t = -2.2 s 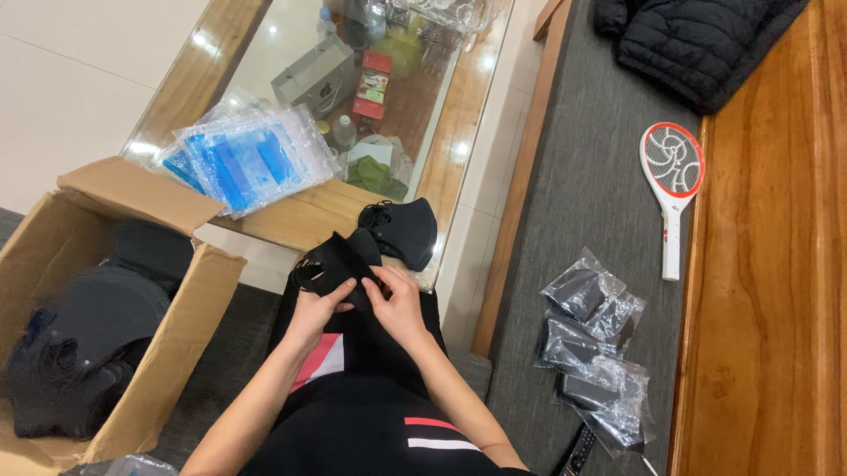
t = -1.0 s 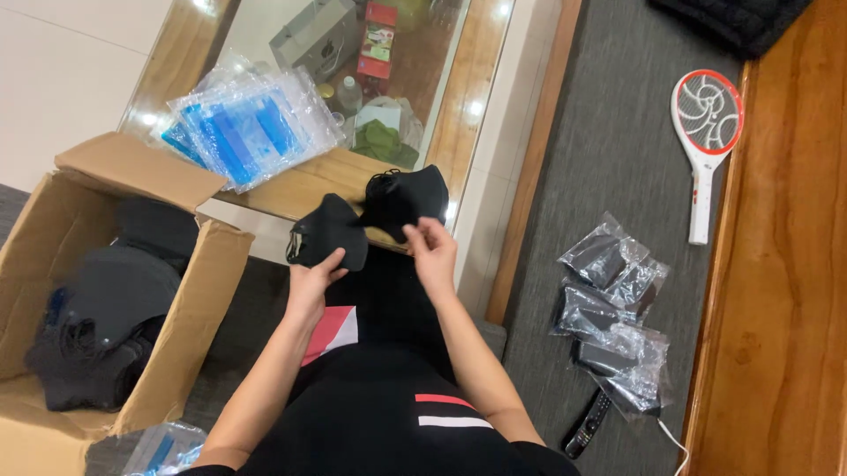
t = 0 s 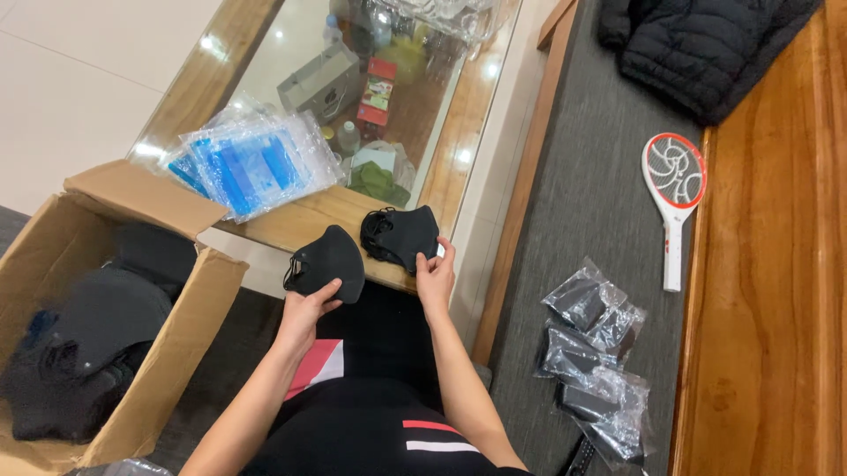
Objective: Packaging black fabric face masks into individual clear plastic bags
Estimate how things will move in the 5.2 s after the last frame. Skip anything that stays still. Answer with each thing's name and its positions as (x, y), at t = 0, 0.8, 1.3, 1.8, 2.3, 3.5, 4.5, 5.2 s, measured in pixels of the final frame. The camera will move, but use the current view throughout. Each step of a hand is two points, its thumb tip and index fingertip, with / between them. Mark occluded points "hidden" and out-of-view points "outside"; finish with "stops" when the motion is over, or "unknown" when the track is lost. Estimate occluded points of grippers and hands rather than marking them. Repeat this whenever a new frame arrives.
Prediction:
stack of black fabric masks: (327, 266) (363, 283) (366, 294) (360, 296) (342, 268) (318, 265) (331, 271) (365, 306)
black fabric face mask: hidden hidden hidden hidden (364, 256) (405, 234) stops
left hand: (345, 280)/(329, 272) (374, 295)/(361, 277) (375, 310)/(372, 298) (372, 307)/(369, 296) (359, 282)/(350, 274) (335, 279)/(324, 279) (347, 283)/(333, 274) (369, 318)/(370, 303)
right hand: (421, 257)/(438, 241) (381, 269)/(389, 243) (389, 266)/(388, 251) (383, 269)/(389, 268) (369, 283)/(370, 273) (421, 257)/(425, 254) (411, 255)/(423, 236) (379, 295)/(386, 271)

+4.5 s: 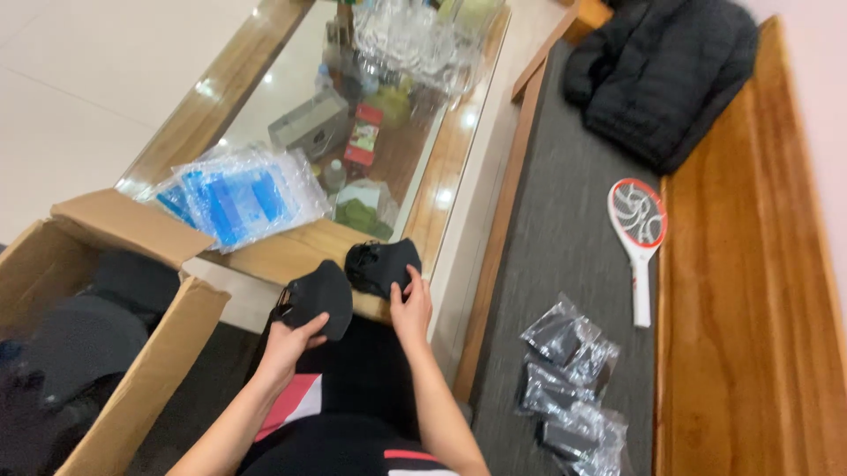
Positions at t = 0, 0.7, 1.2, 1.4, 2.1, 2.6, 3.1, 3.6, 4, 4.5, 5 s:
stack of black fabric masks: (316, 299) (348, 335) (345, 362) (347, 357) (333, 326) (326, 328) (330, 319) (333, 319) (336, 309) (338, 319) (330, 310)
black fabric face mask: hidden hidden hidden (354, 342) (345, 322) (391, 266) (387, 265) (390, 270) stops
left hand: (332, 311)/(317, 302) (352, 346)/(353, 333) (355, 363)/(356, 354) (359, 354)/(353, 351) (346, 341)/(338, 327) (339, 344)/(332, 328) (342, 335)/(334, 316) (342, 332)/(338, 318) (344, 321)/(340, 308) (347, 327)/(345, 315) (342, 319)/(339, 309)
right hand: (395, 285)/(407, 267) (363, 323)/(371, 300) (372, 339)/(370, 337) (368, 335)/(372, 332) (369, 326)/(369, 319) (407, 285)/(419, 275) (403, 281)/(414, 267) (407, 287)/(421, 273) (368, 307)/(380, 290) (355, 321)/(360, 298) (348, 328)/(347, 319)

